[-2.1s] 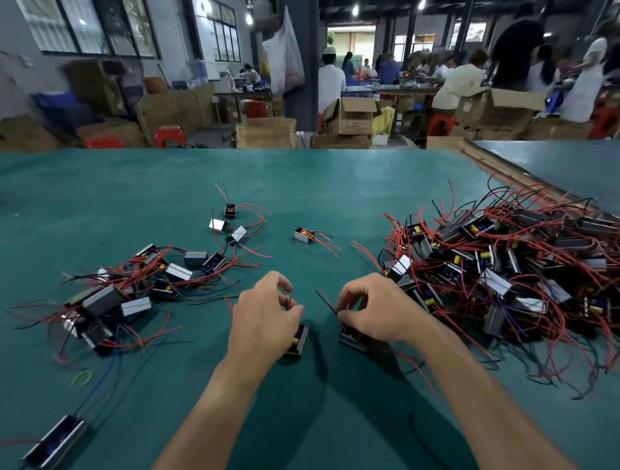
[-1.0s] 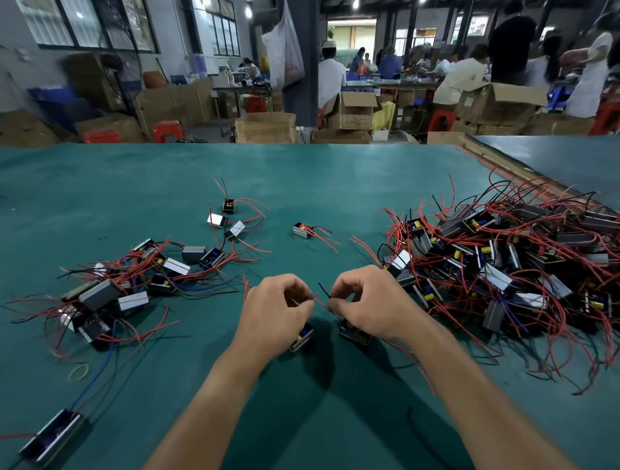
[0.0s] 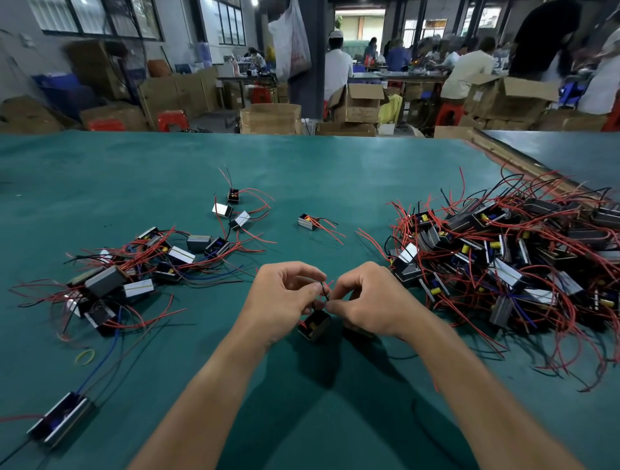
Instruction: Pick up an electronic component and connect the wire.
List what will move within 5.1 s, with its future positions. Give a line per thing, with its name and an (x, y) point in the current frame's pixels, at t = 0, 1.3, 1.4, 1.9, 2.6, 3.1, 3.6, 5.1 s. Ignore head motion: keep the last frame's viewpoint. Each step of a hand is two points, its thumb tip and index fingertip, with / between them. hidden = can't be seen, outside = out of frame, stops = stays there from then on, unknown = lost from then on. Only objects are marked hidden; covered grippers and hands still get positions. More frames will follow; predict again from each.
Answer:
small metal-cased module with red and black wires: (314, 326) (317, 330) (317, 330) (313, 339) (306, 346) (316, 343) (323, 332) hidden
small metal-cased module with long red wires: (359, 328) (366, 330) (366, 331) (373, 337) (379, 347) (379, 348) (369, 346) (367, 342)
left hand: (317, 286)/(327, 283) (329, 296)/(326, 289) (332, 296)/(331, 293) (333, 302)/(315, 283) (329, 318)/(310, 288) (333, 310)/(319, 288) (339, 297)/(337, 300) (338, 296)/(339, 300)
right hand: (322, 303)/(330, 310) (334, 287)/(337, 293) (334, 288)/(336, 294) (338, 299)/(338, 301) (331, 314)/(328, 307) (336, 306)/(347, 309) (333, 286)/(346, 297) (337, 283)/(356, 298)

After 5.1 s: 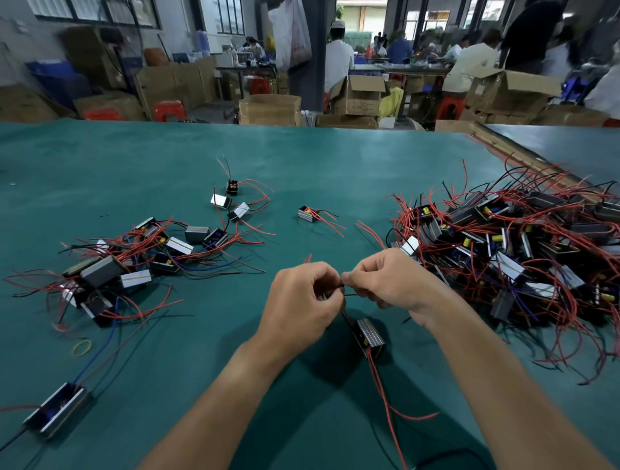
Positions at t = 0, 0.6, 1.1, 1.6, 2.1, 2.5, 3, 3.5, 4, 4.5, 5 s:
small metal-cased module with long red wires: (368, 336) (369, 340) (366, 338) (370, 351) (372, 353) (361, 350) (356, 355) (352, 342) (357, 336) (358, 339) (357, 348)
left hand: (339, 290)/(340, 294) (348, 289)/(343, 297) (342, 288)/(344, 296) (343, 296)/(344, 304) (344, 295)/(343, 305) (342, 286)/(339, 297) (339, 294)/(343, 303) (336, 272)/(332, 291) (317, 268)/(326, 276) (332, 283)/(332, 293) (331, 280)/(337, 281)
right hand: (338, 276)/(358, 292) (342, 282)/(344, 288) (344, 282)/(355, 296) (343, 288)/(345, 289) (346, 285)/(356, 295) (345, 282)/(346, 282) (345, 290)/(351, 297) (335, 298)/(327, 296) (346, 274)/(344, 278) (343, 273)/(342, 278) (342, 279)/(347, 276)

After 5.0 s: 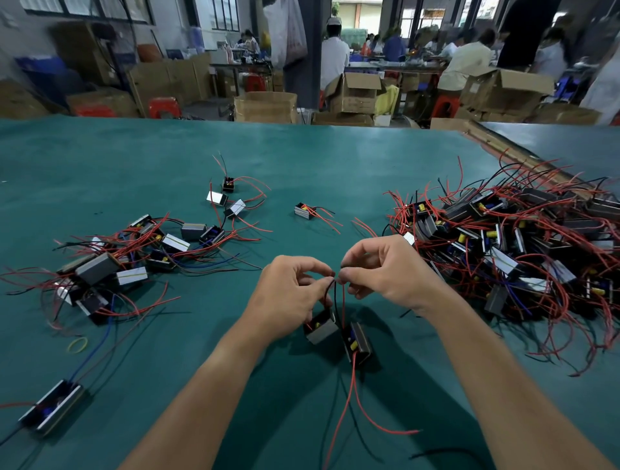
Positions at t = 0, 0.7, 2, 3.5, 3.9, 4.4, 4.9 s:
left hand: (329, 275)/(335, 277) (344, 289)/(348, 290) (343, 290)/(340, 293) (340, 280)/(341, 289) (329, 274)/(331, 286) (341, 279)/(341, 286) (339, 275)/(338, 284)
right hand: (340, 274)/(345, 271) (338, 281)/(338, 277) (345, 292)/(346, 302) (340, 283)/(347, 288) (335, 273)/(335, 273) (340, 282)/(348, 292) (338, 280)/(344, 286)

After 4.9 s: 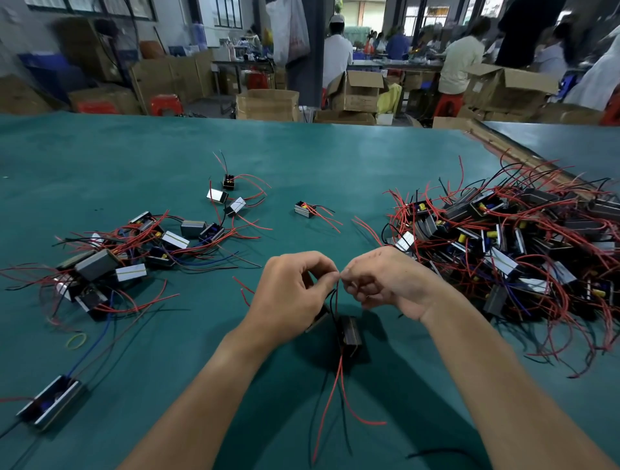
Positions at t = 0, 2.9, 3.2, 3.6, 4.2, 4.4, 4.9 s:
black and yellow module with red and black wires: hidden (260, 175) (303, 207) (280, 251) (297, 272) (306, 292) (302, 297)
gray module with red, black and blue wires: hidden (275, 169) (320, 202) (345, 222) (401, 205) (357, 313) (340, 321)
small black module with a curved black wire: hidden (273, 236) (298, 247) (334, 262) (350, 260) (350, 260) (313, 228)
left hand: (336, 274)/(335, 282) (286, 275)/(299, 260) (294, 234)/(309, 240) (283, 248)/(290, 259) (300, 259)/(302, 272) (306, 280)/(306, 284) (304, 278)/(307, 279)
right hand: (336, 278)/(341, 284) (243, 174)/(266, 146) (294, 220)/(303, 182) (338, 234)/(335, 212) (397, 201)/(393, 201) (340, 295)/(344, 300) (333, 263)/(324, 222)

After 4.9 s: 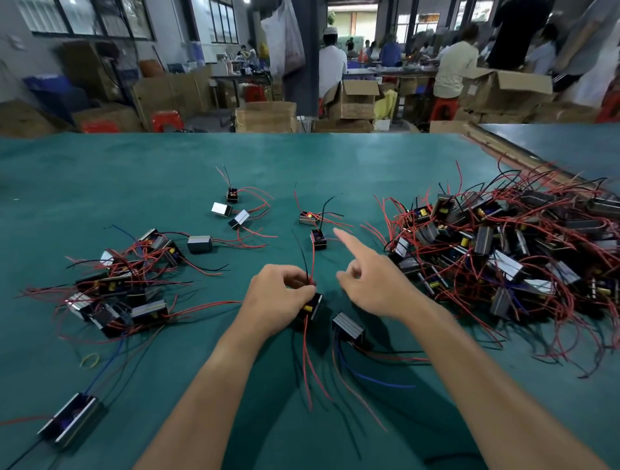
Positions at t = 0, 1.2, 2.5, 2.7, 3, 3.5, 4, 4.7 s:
black and yellow module with red and black wires: (310, 306) (300, 306) hidden hidden hidden hidden hidden (296, 332)
gray module with red, black and blue wires: (349, 329) (359, 311) (354, 284) (366, 281) (365, 304) (381, 316) (397, 329) (388, 324)
left hand: (312, 287)/(314, 288) (297, 288)/(302, 269) (341, 296)/(333, 301) (340, 304)/(333, 317) (325, 283)/(325, 301) (329, 285)/(329, 303) (323, 281)/(320, 258) (316, 282)/(328, 284)
right hand: (339, 272)/(328, 232) (351, 324)/(341, 316) (351, 246)/(364, 270) (372, 238)/(372, 269) (378, 268)/(398, 313) (334, 288)/(325, 291) (359, 282)/(361, 288) (367, 264)/(356, 265)

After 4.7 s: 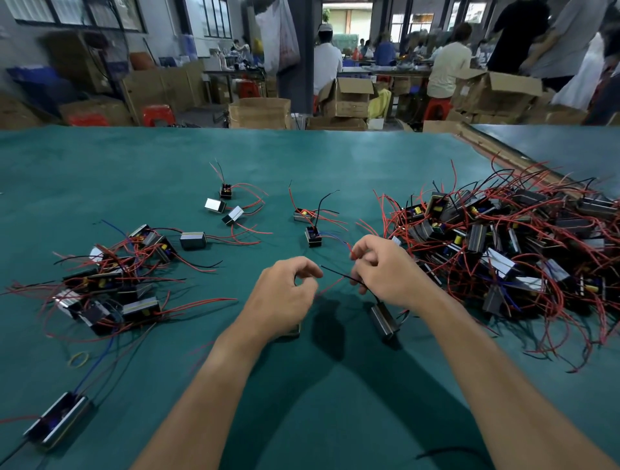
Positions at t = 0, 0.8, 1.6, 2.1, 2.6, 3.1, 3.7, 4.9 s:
black and yellow module with red and black wires: (292, 329) (279, 335) (278, 333) (279, 333) (279, 336) (278, 337) (277, 332) (282, 335)
left hand: (312, 279)/(324, 281) (323, 281)/(316, 273) (311, 259)/(322, 254) (317, 255)/(322, 258) (319, 257)/(317, 262) (319, 264)/(324, 260) (312, 254)/(318, 256) (327, 274)/(322, 266)
right hand: (362, 262)/(352, 262) (346, 254)/(350, 260) (332, 265)/(340, 272) (332, 271)/(344, 275) (332, 269)/(343, 273) (334, 266)/(344, 273) (330, 266)/(346, 275) (334, 266)/(338, 274)

